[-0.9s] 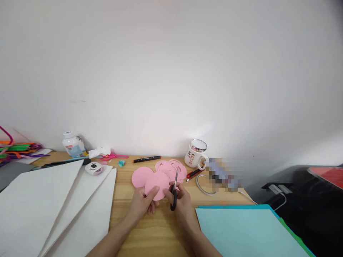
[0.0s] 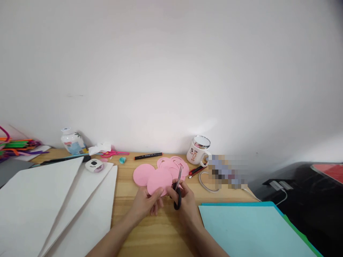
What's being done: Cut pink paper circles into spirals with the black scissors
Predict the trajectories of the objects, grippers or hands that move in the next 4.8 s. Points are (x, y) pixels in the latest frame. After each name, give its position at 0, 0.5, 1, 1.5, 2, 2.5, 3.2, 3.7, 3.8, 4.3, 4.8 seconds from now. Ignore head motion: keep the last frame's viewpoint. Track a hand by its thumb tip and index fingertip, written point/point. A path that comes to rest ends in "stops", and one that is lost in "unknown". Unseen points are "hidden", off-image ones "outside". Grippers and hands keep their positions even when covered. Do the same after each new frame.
black scissors: (178, 189) (179, 189) (177, 189) (178, 189) (177, 189) (165, 204) stops
pink paper circle: (159, 183) (158, 184) (158, 184) (158, 184) (158, 184) (154, 182) (149, 180) stops
right hand: (168, 189)/(172, 184) (167, 189)/(172, 184) (167, 189)/(172, 184) (167, 188)/(172, 184) (166, 190)/(171, 185) (156, 212)/(157, 199) (157, 212)/(162, 205) (156, 207)/(161, 204) stops

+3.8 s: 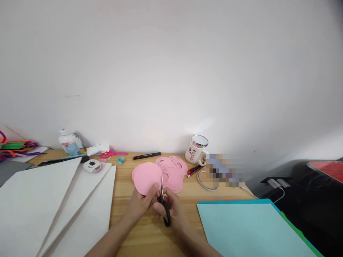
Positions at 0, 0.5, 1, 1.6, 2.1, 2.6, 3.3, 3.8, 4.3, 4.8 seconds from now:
left hand: (158, 184)/(157, 195) (158, 185)/(158, 191) (158, 186)/(158, 193) (159, 184)/(157, 197) (159, 187)/(154, 199) (159, 186)/(154, 201) (161, 189)/(155, 199) (160, 187)/(151, 203) stops

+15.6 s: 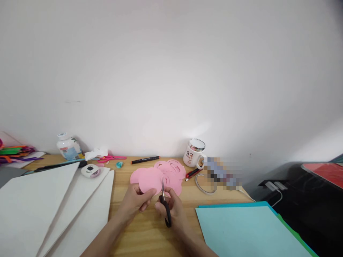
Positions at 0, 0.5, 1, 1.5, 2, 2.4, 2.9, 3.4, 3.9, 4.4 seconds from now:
left hand: (157, 189)/(146, 205) (156, 188)/(147, 200) (157, 188)/(147, 200) (157, 189)/(147, 200) (157, 190)/(147, 201) (156, 189)/(147, 200) (156, 187)/(146, 198) stops

